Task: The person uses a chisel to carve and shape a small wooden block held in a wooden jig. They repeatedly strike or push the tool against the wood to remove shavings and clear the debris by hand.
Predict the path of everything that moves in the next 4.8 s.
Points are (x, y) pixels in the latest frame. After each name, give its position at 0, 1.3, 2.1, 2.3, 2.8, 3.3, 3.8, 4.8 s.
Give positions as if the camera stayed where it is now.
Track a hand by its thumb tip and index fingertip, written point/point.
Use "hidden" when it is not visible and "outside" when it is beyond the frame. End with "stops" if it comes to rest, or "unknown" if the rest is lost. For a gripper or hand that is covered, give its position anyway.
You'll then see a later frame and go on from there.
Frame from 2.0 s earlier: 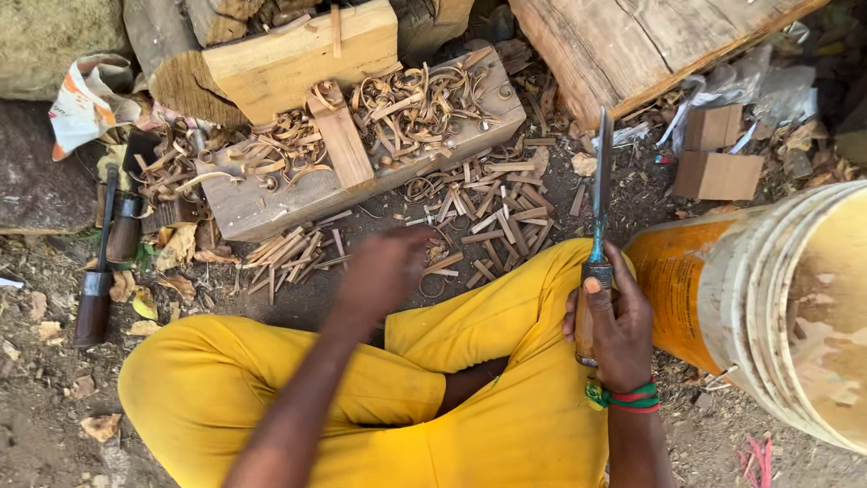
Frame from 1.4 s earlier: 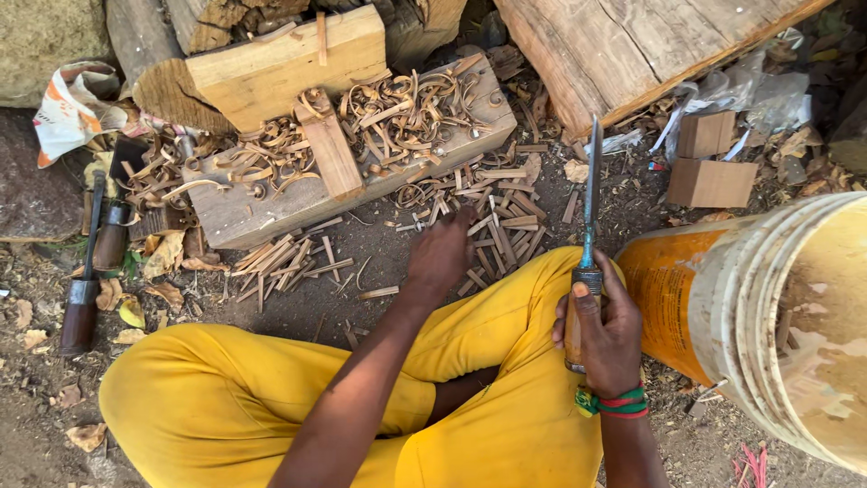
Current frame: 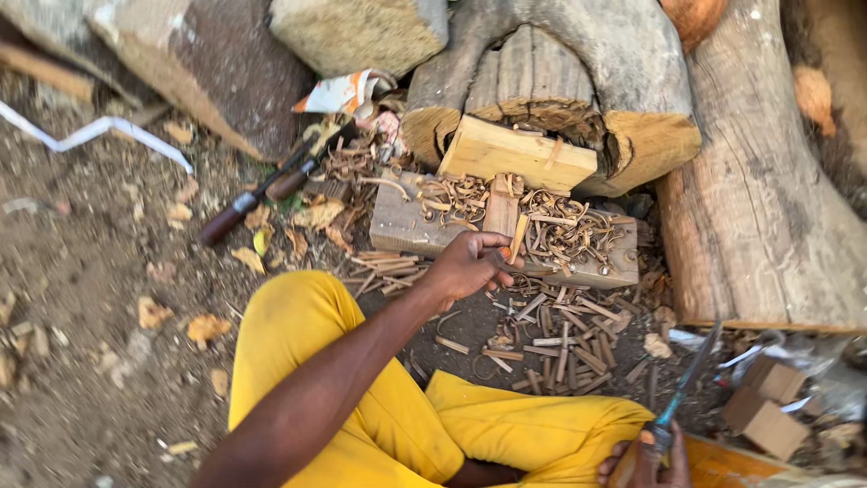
wide chisel with wooden handle: (676, 403) (662, 415) (661, 417) (670, 417) (667, 409) (669, 412) (664, 417) (666, 404)
small wooden stick: (518, 239) (536, 286) hidden hidden hidden hidden hidden hidden
small wooden stick: hidden hidden hidden hidden (546, 318) (508, 307) hidden hidden
left hand: (509, 257)/(514, 244) (524, 303)/(521, 296) (533, 340)/(560, 326) (533, 331)/(548, 329) (538, 324)/(554, 318) (504, 314)/(509, 305) (426, 258)/(426, 243) (551, 335)/(555, 334)

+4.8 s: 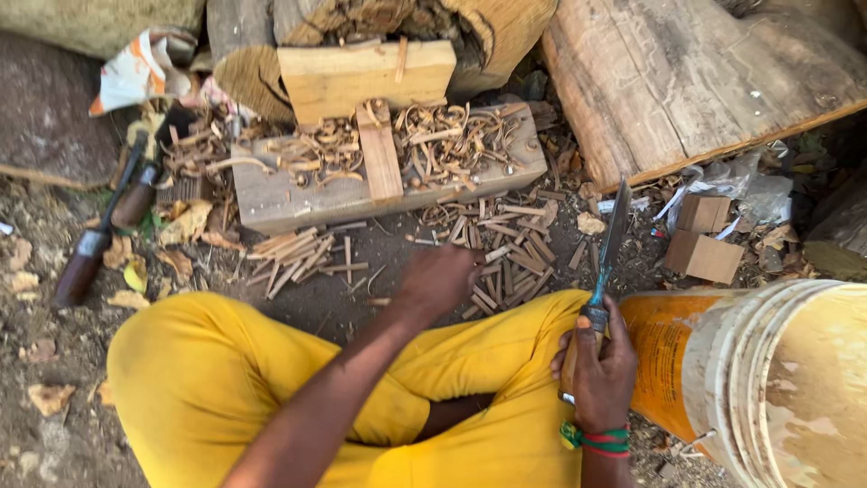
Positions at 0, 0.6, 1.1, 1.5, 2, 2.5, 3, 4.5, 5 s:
left hand: (475, 268)/(482, 265) (455, 290)/(455, 275) (463, 285)/(480, 279) (468, 293)/(476, 291) (481, 275)/(495, 256) (370, 133)/(368, 104) (413, 144)/(405, 142) (345, 135)/(363, 153) (419, 193)/(403, 146)

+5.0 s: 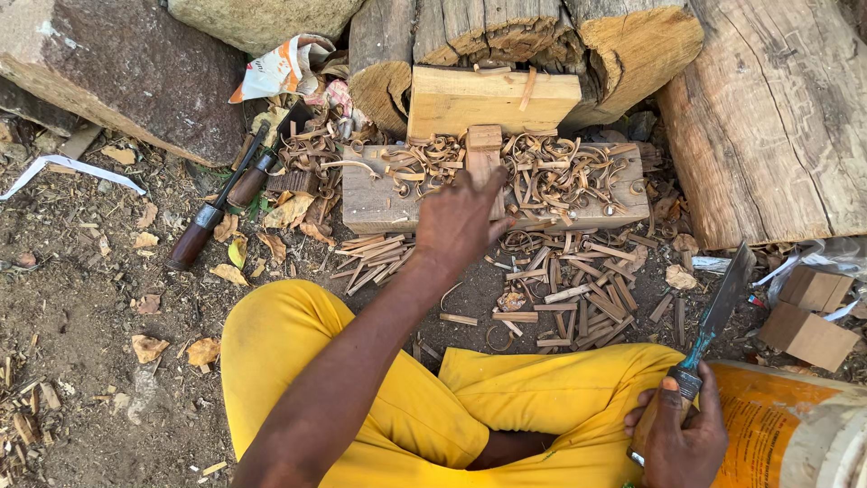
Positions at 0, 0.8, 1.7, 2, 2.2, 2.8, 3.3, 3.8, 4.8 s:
wide chisel with wooden handle: (695, 355) (680, 350) (681, 350) (676, 344) (671, 354) (678, 348) stops
small wooden jig with raised stop: (484, 168) (451, 169) (492, 180) (472, 167) (475, 173) (483, 171) (489, 164) (485, 172) (489, 177)
left hand: (510, 224)/(500, 174) (472, 227)/(468, 179) (507, 234)/(497, 182) (497, 213)/(477, 164) (502, 222)/(487, 170) (507, 218)/(499, 168) (516, 215)/(502, 162) (509, 225)/(498, 171) (474, 169)/(479, 137)
right hand: (668, 378)/(690, 359) (653, 379)/(683, 360) (684, 346)/(649, 332) (675, 365)/(658, 356) (681, 356)/(653, 347) (651, 370)/(677, 356) stops

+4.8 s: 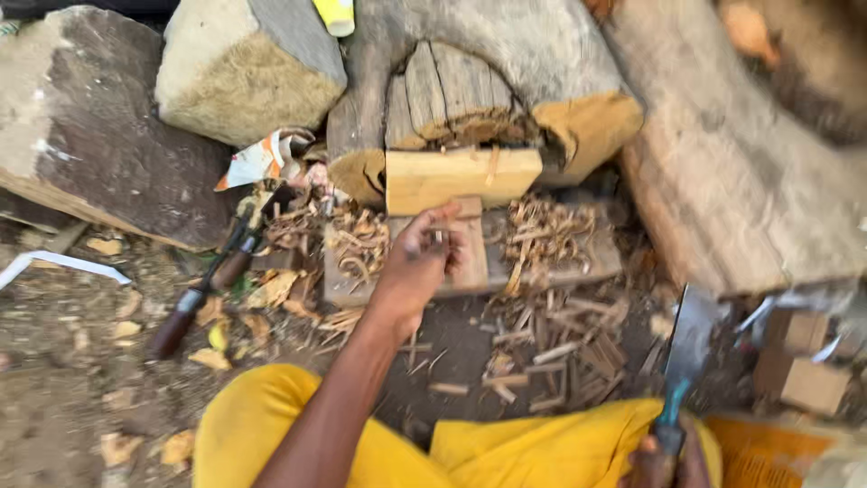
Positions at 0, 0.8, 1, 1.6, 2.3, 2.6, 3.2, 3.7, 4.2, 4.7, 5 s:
wide chisel with wooden handle: (673, 401) (563, 399) (536, 384) (547, 392) (548, 384) (545, 380) (550, 387) (555, 380) (560, 386) (551, 389) (517, 364)
small wooden stick: hidden (458, 238) (453, 223) hidden hidden hidden hidden (470, 243) (469, 258) (467, 236) (472, 241)
left hand: (451, 240)/(454, 208) (464, 230)/(466, 217) (454, 232)/(459, 208) (451, 264)/(476, 224) (462, 234)/(470, 214) (474, 245)/(481, 224) (477, 237)/(481, 215) (475, 251)/(469, 242) (472, 269)/(468, 250) (463, 265)/(470, 248) (453, 264)/(476, 250)
right hand: (647, 429)/(668, 414) (555, 436)/(565, 406) (535, 429)/(543, 400) (538, 419)/(544, 396) (542, 415)/(555, 395) (541, 413)/(554, 394) (538, 414)/(543, 401) (552, 412)/(561, 397) (555, 422)/(564, 397) (535, 439)/(556, 401) (513, 430)/(528, 385)

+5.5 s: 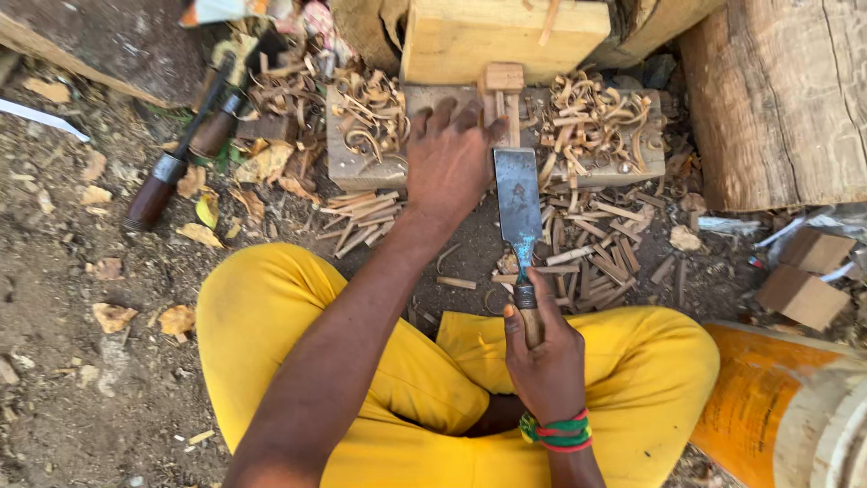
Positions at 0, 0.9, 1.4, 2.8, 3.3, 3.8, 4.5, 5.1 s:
wide chisel with wooden handle: (523, 255) (515, 251) (513, 251) (513, 244) (513, 245) (502, 201) (538, 262) (522, 265)
left hand: (468, 156)/(500, 128) (473, 151)/(501, 126) (474, 149)/(501, 125) (477, 145)/(501, 119) (479, 149)/(503, 122) (498, 178)/(505, 146) (474, 126)/(499, 97) (488, 102)/(512, 75)
right hand: (510, 312)/(530, 271) (503, 305)/(523, 267) (503, 306)/(520, 270) (503, 300)/(520, 266) (502, 301)/(518, 261) (495, 268)/(511, 222) (522, 322)/(541, 283) (507, 322)/(526, 285)

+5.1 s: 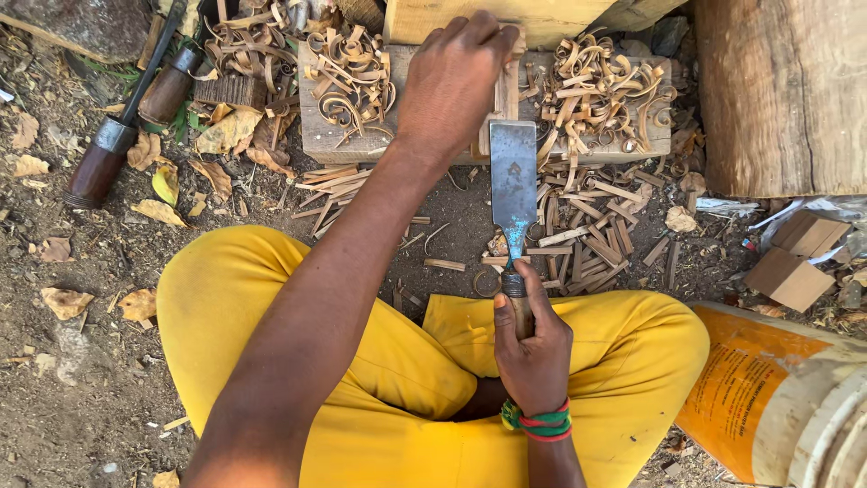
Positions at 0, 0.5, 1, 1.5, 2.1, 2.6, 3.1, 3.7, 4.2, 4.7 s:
wide chisel with wooden handle: (513, 240) (515, 243) (513, 235) (509, 232) (512, 232) (526, 225) (510, 226) (499, 176) (550, 224) (530, 237)
left hand: (480, 58)/(509, 27) (462, 118)/(493, 87) (463, 116)/(489, 90) (461, 116)/(489, 86) (459, 118)/(485, 85) (467, 117)/(486, 79) (470, 122)/(486, 82) (491, 168)/(494, 135) (447, 97)/(479, 64) (455, 66)/(467, 41)
right hand: (498, 299)/(517, 261) (500, 304)/(520, 265) (500, 294)/(520, 258) (496, 290)/(515, 254) (499, 289)/(518, 254) (520, 280)/(532, 247) (497, 280)/(511, 244) (484, 240)/(509, 199) (528, 271)/(543, 235) (516, 296)/(535, 261)

